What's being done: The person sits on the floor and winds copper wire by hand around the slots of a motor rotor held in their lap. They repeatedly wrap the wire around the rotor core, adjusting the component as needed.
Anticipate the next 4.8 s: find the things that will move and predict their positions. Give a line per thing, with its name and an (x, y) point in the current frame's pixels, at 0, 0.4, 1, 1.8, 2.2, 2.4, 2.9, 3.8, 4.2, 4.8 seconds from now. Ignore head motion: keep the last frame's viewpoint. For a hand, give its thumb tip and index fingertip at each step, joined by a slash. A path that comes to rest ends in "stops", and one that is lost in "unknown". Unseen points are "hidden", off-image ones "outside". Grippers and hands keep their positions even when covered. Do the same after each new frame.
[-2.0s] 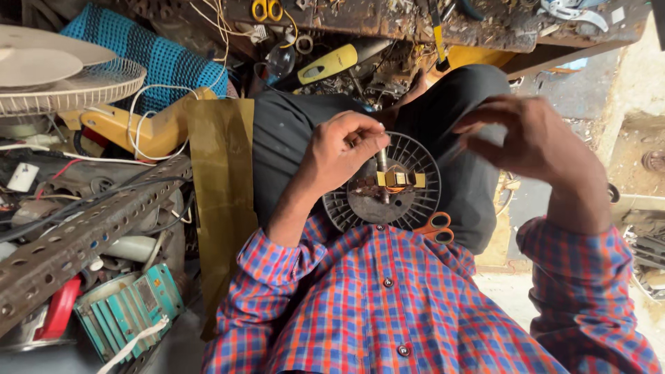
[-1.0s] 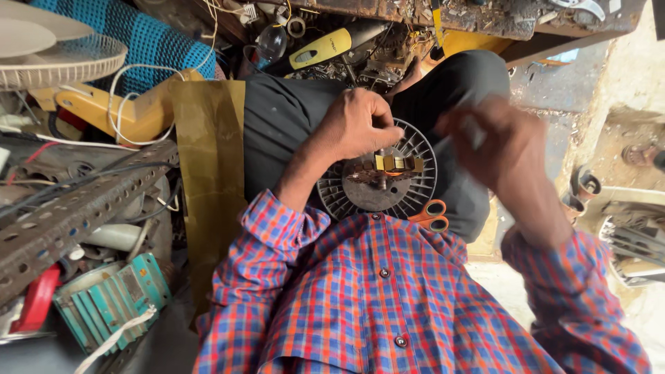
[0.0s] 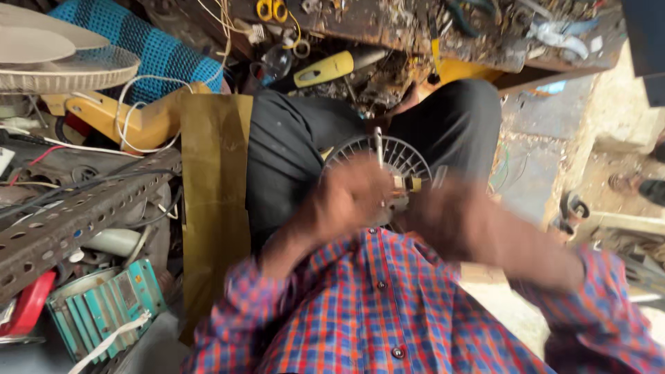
thin copper wire: (396, 192) (398, 187) (397, 188) (400, 196) (409, 164) (398, 192) (391, 190) (389, 184) (395, 194) (396, 194)
left hand: (384, 191)/(380, 183) (408, 161)/(403, 149) (419, 155)/(408, 143) (388, 202)/(388, 189) (415, 158)/(405, 148) (383, 192)/(390, 184) (413, 161)/(405, 151) (378, 183)/(365, 188) (378, 202)/(389, 179) (382, 198)/(395, 170)
right hand: (413, 217)/(413, 206) (435, 207)/(426, 194) (441, 206)/(426, 191) (421, 239)/(419, 231) (432, 165)/(433, 155) (423, 238)/(406, 220) (418, 234)/(419, 227) (407, 147)/(402, 139) (423, 227)/(403, 214) (409, 210)/(426, 213)

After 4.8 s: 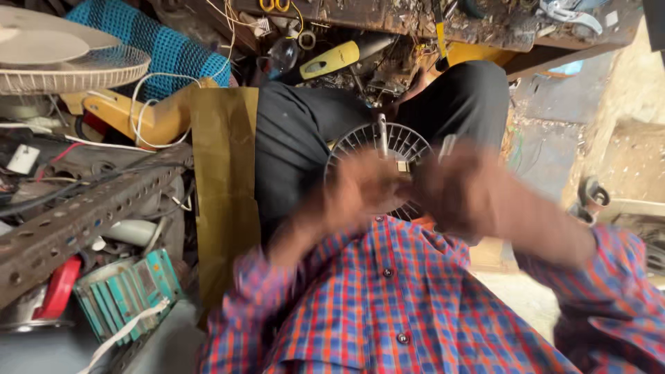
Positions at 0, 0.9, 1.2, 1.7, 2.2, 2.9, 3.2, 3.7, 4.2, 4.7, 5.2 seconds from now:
thin copper wire: (401, 181) (420, 141) (402, 178) (398, 177) (401, 173) (400, 176) (398, 171) (394, 174) (403, 180) (395, 177) (399, 172)
left hand: (387, 185)/(399, 157) (413, 131)/(399, 128) (396, 172)/(392, 160) (415, 137)/(415, 128) (409, 154)/(405, 142) (415, 131)/(413, 122) (384, 174)/(377, 172) (384, 186)/(380, 187) (394, 169)/(390, 170) (401, 140)/(401, 135) (417, 142)/(412, 132)
right hand: (415, 197)/(432, 200) (438, 111)/(440, 104) (419, 211)/(421, 205) (434, 223)/(422, 214) (443, 163)/(429, 150) (433, 220)/(415, 212) (407, 127)/(401, 118) (413, 148)/(411, 142) (424, 205)/(414, 193) (418, 226)/(412, 213) (437, 193)/(423, 186)

